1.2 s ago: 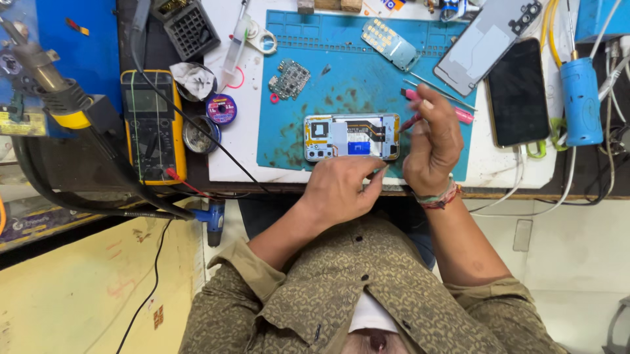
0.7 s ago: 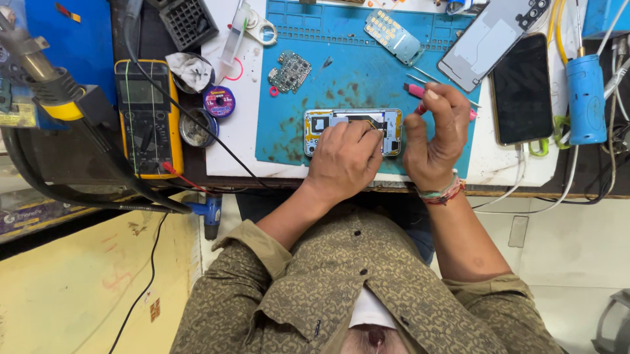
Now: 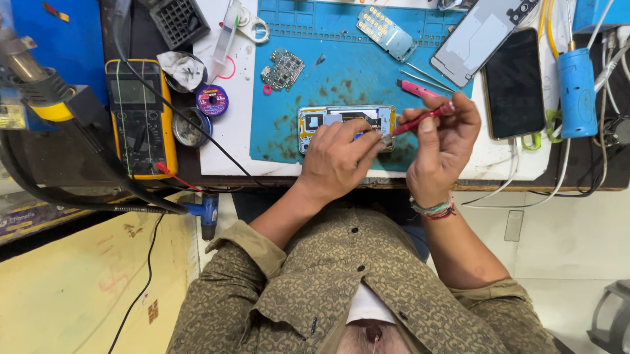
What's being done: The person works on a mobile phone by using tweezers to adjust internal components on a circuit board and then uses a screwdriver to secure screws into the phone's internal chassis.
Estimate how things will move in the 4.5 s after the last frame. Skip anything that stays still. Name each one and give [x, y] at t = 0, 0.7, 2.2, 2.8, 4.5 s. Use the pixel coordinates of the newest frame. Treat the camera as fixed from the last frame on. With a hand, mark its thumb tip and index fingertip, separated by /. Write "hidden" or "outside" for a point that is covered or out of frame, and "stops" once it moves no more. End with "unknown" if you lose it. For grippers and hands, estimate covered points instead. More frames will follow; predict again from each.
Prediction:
red precision screwdriver: [421, 119] [402, 131] [398, 132] [403, 134] [421, 124]
right hand: [429, 121]/[454, 100] [408, 131]/[412, 125] [391, 139]/[403, 127] [406, 134]/[413, 130] [433, 127]/[449, 109]

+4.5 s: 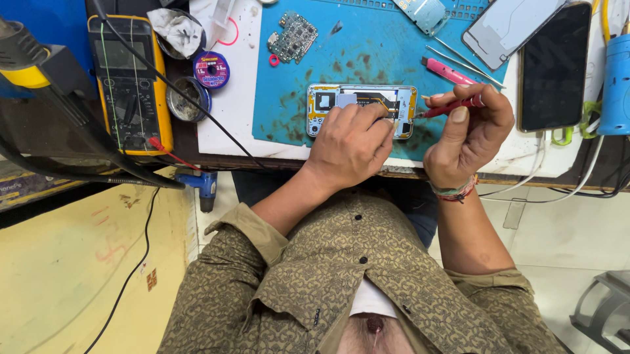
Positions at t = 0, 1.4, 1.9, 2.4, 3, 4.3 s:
red precision screwdriver: [448, 107] [425, 122] [425, 119] [428, 118] [434, 108] [429, 130]
right hand: [461, 111]/[485, 91] [423, 125]/[438, 121] [431, 120]/[439, 115] [440, 114]/[446, 106] [444, 112]/[459, 87] [439, 127]/[443, 118]

